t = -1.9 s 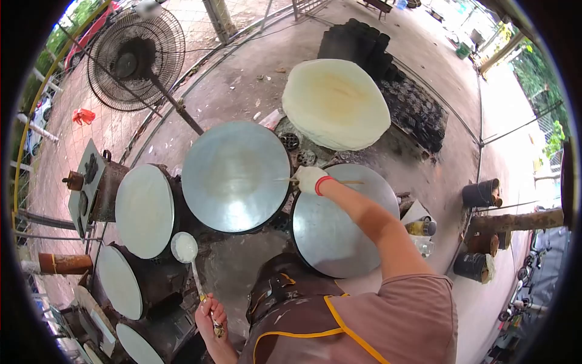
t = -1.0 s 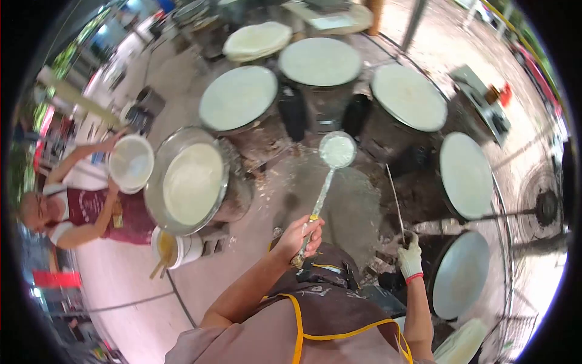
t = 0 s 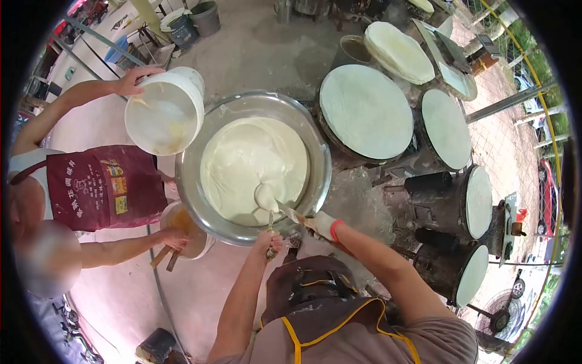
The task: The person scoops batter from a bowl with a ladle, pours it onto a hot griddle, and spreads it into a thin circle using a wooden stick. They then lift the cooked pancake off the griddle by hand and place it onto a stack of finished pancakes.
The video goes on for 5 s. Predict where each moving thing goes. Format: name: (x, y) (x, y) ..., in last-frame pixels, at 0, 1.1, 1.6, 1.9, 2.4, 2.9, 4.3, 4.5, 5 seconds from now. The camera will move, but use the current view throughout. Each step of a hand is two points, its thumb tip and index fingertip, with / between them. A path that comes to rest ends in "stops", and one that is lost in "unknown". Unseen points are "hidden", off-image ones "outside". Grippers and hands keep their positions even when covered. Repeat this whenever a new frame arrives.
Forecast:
metal ladle: (269, 214) (423, 261) outside outside outside outside outside outside outside
long wooden spreading stick: (300, 219) (418, 267) outside outside outside outside outside outside outside
left hand: (276, 231)/(272, 235) (387, 306)/(385, 306) outside outside outside outside (415, 357)/outside (415, 356)/(413, 363) (409, 359)/(409, 359)
right hand: (302, 219)/(303, 229) (413, 293)/(409, 279) outside outside outside outside outside outside outside

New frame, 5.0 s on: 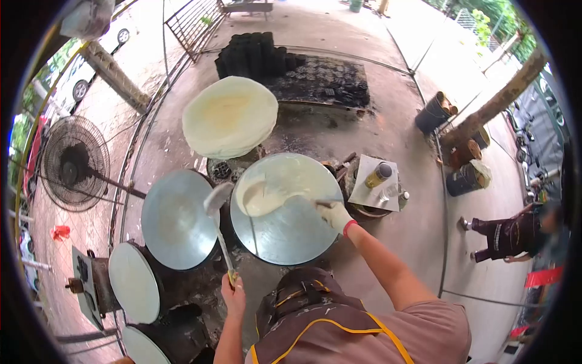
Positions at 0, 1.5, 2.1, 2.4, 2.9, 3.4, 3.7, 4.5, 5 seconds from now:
metal ladle: (220, 232) (274, 277) (217, 285) (199, 324) (205, 336) (257, 334) (291, 323) (282, 314) (293, 305)
long wooden spreading stick: (318, 202) (327, 203) (260, 281) (258, 287) (297, 281) (328, 267) (344, 244) (350, 241) (340, 218)
left hand: (238, 280)/(236, 276) (290, 317)/(281, 312) (244, 336)/(239, 329) (226, 356)/(224, 352) (234, 363)/(231, 360) (279, 359)/(282, 357) (310, 352)/(313, 348) (296, 345)/(297, 342) (302, 333)/(305, 331)
right hand: (316, 207)/(313, 205) (333, 219)/(330, 220) (263, 288)/(261, 286) (257, 291)/(262, 286) (295, 286)/(297, 285) (330, 282)/(330, 276) (349, 255)/(348, 252) (348, 242)/(347, 234) (338, 223)/(335, 217)

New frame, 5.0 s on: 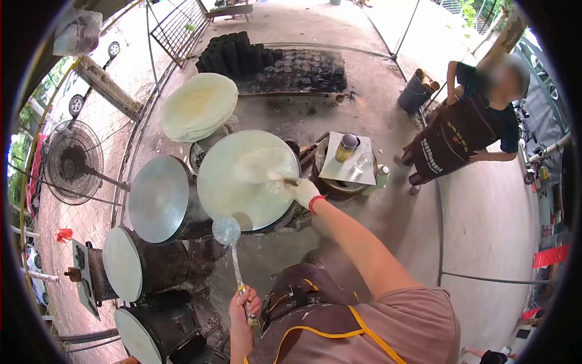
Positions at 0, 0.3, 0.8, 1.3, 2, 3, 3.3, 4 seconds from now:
metal ladle: (235, 259) (241, 257) (242, 219) (228, 210) (219, 186) (118, 191) (155, 183) (141, 185)
long wooden spreading stick: (291, 182) (287, 183) (282, 215) (286, 197) (277, 192) (211, 198) (183, 196) (162, 201)
left hand: (244, 290)/(248, 289) (251, 284)/(252, 290) (266, 241)/(264, 244) (238, 250)/(241, 252) (232, 204)/(231, 209) (128, 221)/(127, 223) (157, 212)/(155, 209) (138, 216)/(136, 209)
right hand: (289, 186)/(287, 182) (285, 186)/(283, 185) (290, 227)/(288, 225) (293, 210)/(293, 203) (279, 197)/(278, 195) (211, 210)/(216, 204) (182, 211)/(189, 203) (160, 206)/(166, 207)

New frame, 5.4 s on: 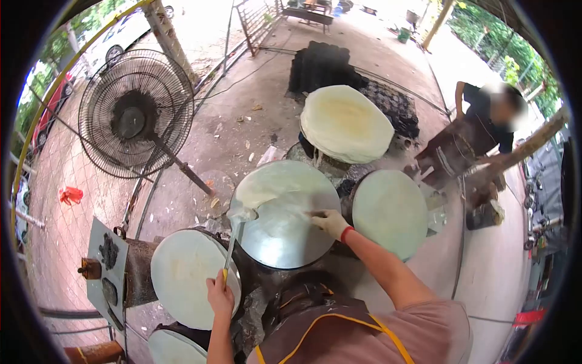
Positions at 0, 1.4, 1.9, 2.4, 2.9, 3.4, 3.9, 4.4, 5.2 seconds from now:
metal ladle: (234, 238) (226, 308) (242, 320) (227, 337) (204, 359) (217, 360) (255, 354) (301, 328) (276, 323)
long wooden spreading stick: (311, 214) (304, 222) (315, 224) (324, 259) (270, 290) (294, 289) (329, 269) (345, 266) (335, 209)
left hand: (225, 288)/(220, 271) (268, 327)/(262, 323) (284, 336)/(278, 333) (262, 361)/(259, 356) outside outside outside (326, 356)/(322, 346) (297, 355)/(295, 346)
right hand: (311, 215)/(309, 213) (313, 220)/(319, 223) (323, 224)/(317, 225) (334, 275)/(325, 274) (265, 295)/(264, 292) (292, 294)/(294, 296) (327, 280)/(324, 278) (352, 275)/(349, 274) (336, 219)/(338, 210)

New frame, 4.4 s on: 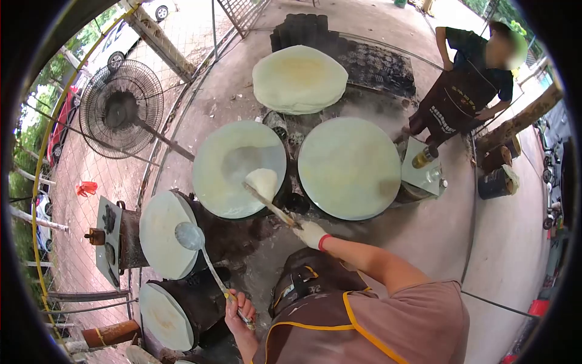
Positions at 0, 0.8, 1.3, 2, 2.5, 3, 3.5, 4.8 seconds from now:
metal ladle: (208, 263) (195, 258) (192, 257) (209, 254) (218, 251) (214, 220) (197, 222) outside
long wooden spreading stick: (285, 217) (271, 158) (285, 193) (262, 185) (265, 166) (273, 192) (274, 195) (135, 302)
thin pancake with browned centre: (166, 316) (166, 316) (166, 316) (166, 316) (166, 316) (166, 316) (166, 316) (152, 324)
left hand: (231, 301)/(232, 290) (211, 295)/(212, 286) (206, 292)/(207, 285) (218, 285)/(219, 279) (229, 277)/(229, 275) (233, 243)/(232, 247) (215, 253)/(220, 251) outside
right hand: (291, 226)/(293, 226) (272, 167)/(278, 159) (281, 195)/(284, 189) (266, 188)/(269, 184) (262, 173)/(265, 170) (280, 194)/(275, 193) (273, 207)/(271, 202) (137, 308)/(141, 302)

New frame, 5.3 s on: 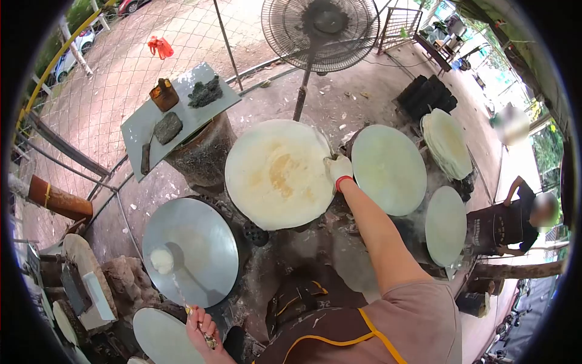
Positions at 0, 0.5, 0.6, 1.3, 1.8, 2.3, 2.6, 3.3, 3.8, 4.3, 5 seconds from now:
metal ladle: (177, 287) (213, 271) (227, 264) (361, 188) (359, 256) (292, 363) outside (290, 358) outside outside outside
long wooden spreading stick: (331, 153) (354, 126) (392, 126) (452, 149) (415, 160) outside outside (315, 361) outside outside outside
thin pancake with browned centre: (280, 174) (300, 160) (331, 148) (453, 141) (447, 144) (447, 144) hidden hidden hidden hidden hidden
thin pale pancake: (290, 165) (301, 158) (330, 144) hidden hidden hidden hidden hidden hidden hidden hidden
left hand: (191, 312)/(194, 307) (225, 295)/(230, 298) (237, 288)/(243, 295) (369, 219)/(373, 227) (374, 277)/(377, 274) outside/(323, 362) outside (309, 361)/(310, 358) outside/(312, 362) outside outside
right hand: (325, 159)/(333, 157) (347, 144)/(344, 143) (385, 136)/(381, 135) (454, 150)/(455, 149) (420, 171)/(417, 160) outside (271, 318)/(277, 314) (241, 267)/(243, 262) (257, 305)/(257, 300) outside outside

